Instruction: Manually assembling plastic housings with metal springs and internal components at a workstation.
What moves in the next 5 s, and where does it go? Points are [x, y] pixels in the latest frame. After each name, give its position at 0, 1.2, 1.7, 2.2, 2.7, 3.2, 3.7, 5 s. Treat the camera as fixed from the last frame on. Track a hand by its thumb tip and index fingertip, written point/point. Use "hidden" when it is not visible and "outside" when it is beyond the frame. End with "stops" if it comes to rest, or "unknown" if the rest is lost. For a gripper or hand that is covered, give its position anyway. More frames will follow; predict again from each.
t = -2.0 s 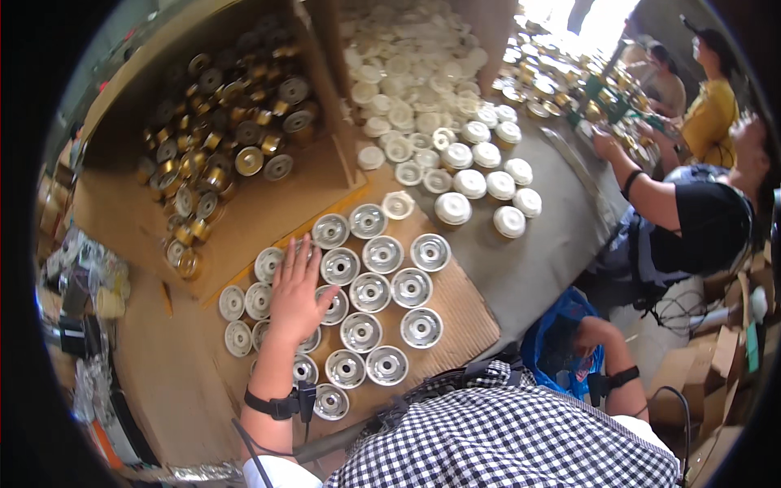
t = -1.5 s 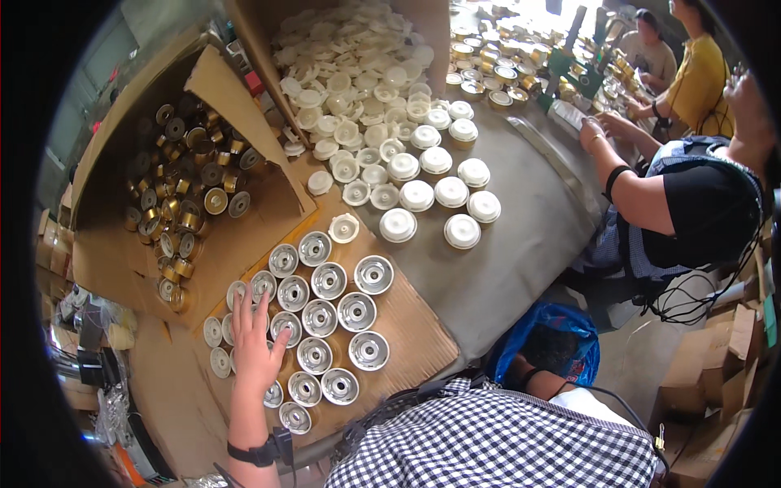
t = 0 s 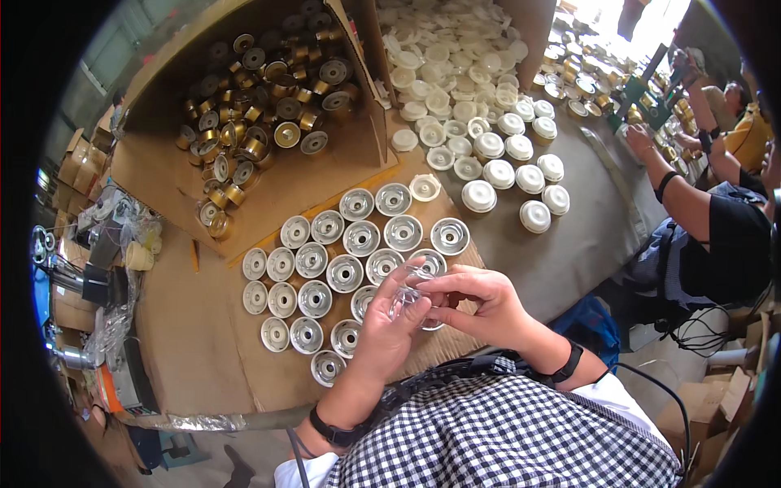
small bunch of metal springs: [409, 296] [268, 341] [251, 361] [236, 334] [247, 325] [250, 323] [260, 319] [240, 348]
tangled bunch of metal springs: hidden hidden hidden hidden hidden hidden [564, 349] [249, 204]
left hand: [416, 290]/[420, 261] [290, 339]/[267, 323] [234, 344]/[236, 329] [224, 310]/[236, 313] [232, 306]/[247, 308] [237, 303]/[251, 304] [247, 299]/[261, 290] [256, 338]/[231, 326]
right hand: [434, 315]/[421, 281] [300, 307]/[282, 289] [565, 317]/[566, 319] [516, 358]/[520, 358] [521, 366]/[528, 361] [534, 366]/[540, 359] [556, 363]/[553, 355] [262, 191]/[270, 201]

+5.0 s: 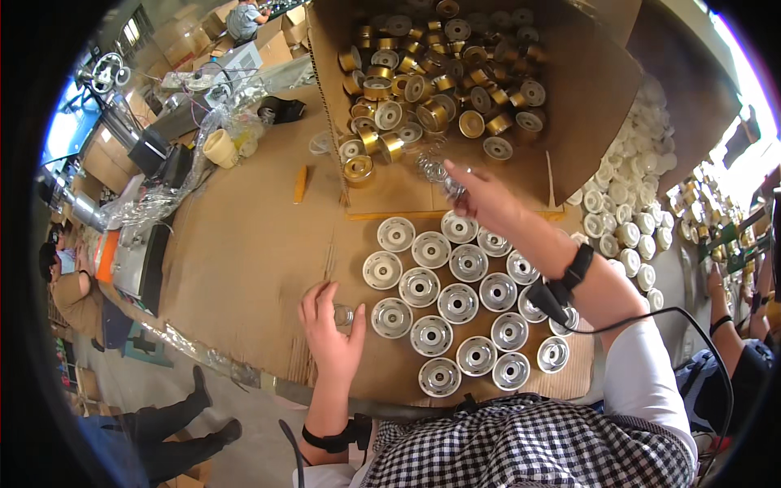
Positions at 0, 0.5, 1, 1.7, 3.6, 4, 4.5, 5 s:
white plastic lid: hidden hidden hidden hidden hidden [608, 245] [608, 245] [623, 250]
left hand: [359, 309]/[336, 283] [439, 328]/[424, 290] [384, 347]/[420, 371] [398, 274]/[384, 250] [404, 240]/[394, 214] [415, 247]/[400, 212] [424, 238]/[412, 202] [569, 264]/[581, 238]
right hand: [448, 166]/[443, 179] [446, 294]/[433, 310] [447, 314]/[424, 294] [440, 187]/[443, 164] [456, 243]/[451, 220] [572, 276]/[576, 264] [615, 259]/[617, 251] [615, 262]/[624, 244]

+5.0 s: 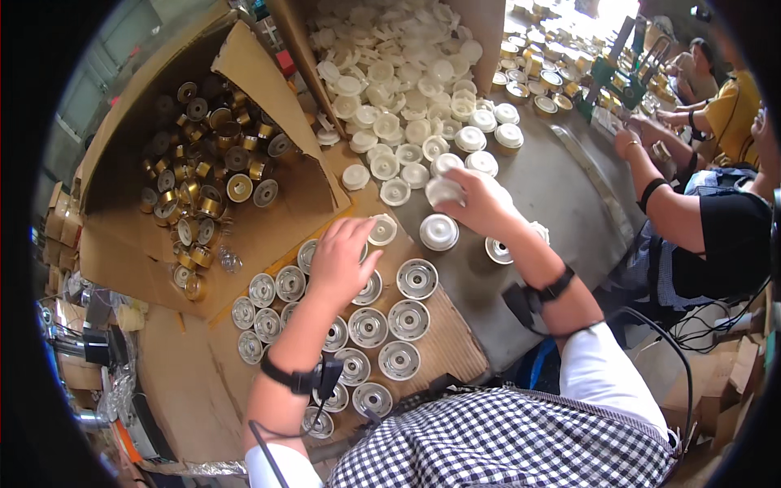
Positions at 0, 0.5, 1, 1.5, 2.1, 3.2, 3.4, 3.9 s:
white plastic lid: [381, 229] [386, 221] [413, 423] [405, 365] [405, 318] [411, 315] stops
white plastic lid: [444, 193] [499, 294] [511, 239] [503, 242] [503, 242] hidden hidden hidden
white plastic lid: [539, 233] [539, 233] [539, 233] [539, 233] [542, 240] [530, 272] [490, 282] [423, 278]
left hand: [378, 255]/[375, 222] [399, 240]/[385, 211] [406, 448]/[417, 408] [408, 392]/[401, 352] [405, 339]/[402, 308] [407, 335]/[406, 319] [409, 333]/[408, 317] [411, 333]/[412, 312]
right hand: [440, 213]/[444, 184] [489, 313]/[491, 277] [500, 255]/[514, 224] [507, 245]/[524, 217] [541, 239]/[541, 247] [520, 279]/[530, 249] [485, 300]/[486, 262] [430, 306]/[417, 264]

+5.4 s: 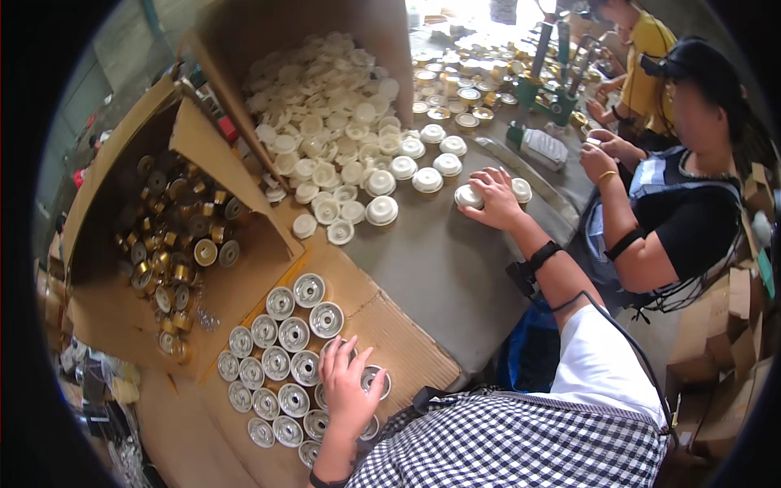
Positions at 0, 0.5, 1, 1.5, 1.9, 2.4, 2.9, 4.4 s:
round gold and white housing: [375, 383] [375, 383] [375, 383] [375, 383] [374, 384] [375, 345] [378, 332] [423, 278]
white plastic lid: hidden hidden hidden hidden [351, 214] [351, 214] [358, 207] [424, 275]
white plastic lid: [340, 232] [340, 232] [340, 232] [340, 232] [340, 232] [340, 232] [340, 232] [338, 353]
gold housing with white lid: [382, 211] [381, 214] [431, 191] hidden hidden hidden hidden hidden
gold housing with white lid: [379, 183] [385, 181] [426, 168] hidden hidden hidden hidden hidden
left hand: [384, 375]/[372, 354] [384, 376]/[370, 353] [391, 398]/[370, 364] [383, 392]/[345, 354] [357, 383]/[341, 357] [365, 373]/[333, 340] [347, 278]/[334, 256] [349, 371]/[328, 346]
right hand: [465, 213]/[470, 184] [361, 233]/[358, 184] [415, 200]/[415, 164] [419, 197]/[424, 154] [394, 399]/[362, 372] [388, 363]/[368, 328] [362, 224]/[348, 202] [427, 291]/[421, 265]

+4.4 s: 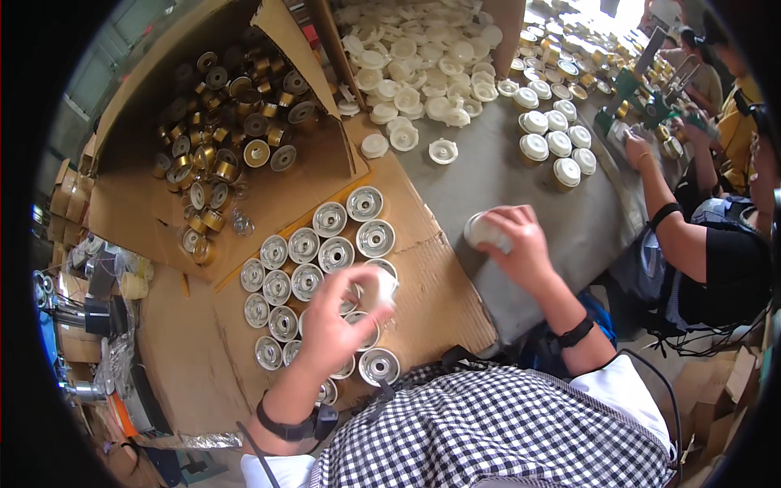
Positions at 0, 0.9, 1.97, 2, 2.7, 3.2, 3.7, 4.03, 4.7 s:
round gold and white housing: [486, 232] [544, 194] [544, 194] [544, 194] [544, 194] [544, 194] hidden hidden hidden
round gold and white housing: [381, 274] [384, 284] [444, 287] [444, 287] [445, 282] [513, 207] hidden hidden hidden
round gold and white housing: [378, 367] [378, 367] [398, 351] [402, 344] [414, 334] [486, 231] hidden hidden hidden
white plastic lid: [489, 228] [545, 192] [545, 192] [545, 192] [545, 192] [545, 192] hidden hidden hidden
white plastic lid: [379, 288] [385, 284] [445, 284] [445, 284] [445, 279] [513, 204] hidden hidden hidden
white plastic lid: [443, 151] [438, 174] [504, 228] [499, 229] [414, 331] [486, 228] hidden hidden hidden
left hand: [386, 311]/[371, 279] [394, 307]/[386, 277] [392, 373]/[382, 315] [394, 367]/[384, 310] [376, 343]/[356, 297] [349, 314]/[325, 275] [350, 316]/[339, 294] [363, 277]/[345, 239] [418, 149]/[379, 113]
right hand: [484, 247]/[486, 217] [430, 193]/[425, 158] [498, 241]/[502, 209] [495, 243]/[500, 210] [413, 358]/[402, 319] [475, 237]/[480, 204] [472, 187]/[477, 152] [424, 90]/[445, 59] [432, 118]/[431, 91]

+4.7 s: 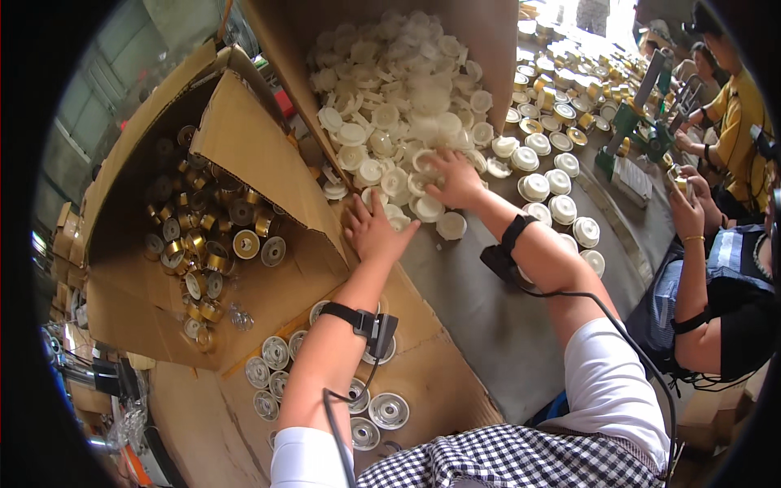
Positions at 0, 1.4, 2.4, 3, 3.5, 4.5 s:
cardboard box of white lids: [393, 79] [388, 83] [408, 91] stops
round gold and white housing: [379, 348] [379, 348] [379, 348] [379, 348] [379, 331] [509, 302]
round gold and white housing: [360, 304] [360, 304] [360, 304] [360, 304] [360, 304] [391, 342]
white plastic lid: hidden [461, 260] [465, 272] [464, 312] [377, 317] [506, 295]
white plastic lid: hidden [359, 238] [377, 235] [369, 236] [337, 296] [383, 327]
left hand: [415, 226]/[371, 189] [335, 166]/[332, 191] [380, 250]/[378, 221] [375, 253]/[361, 227] [344, 317]/[332, 283] [384, 354]/[381, 319]
right hand: [426, 189]/[423, 157] [492, 123]/[491, 115] [462, 289]/[465, 265] [463, 335]/[465, 310] [381, 341]/[370, 321] [503, 320]/[500, 295]

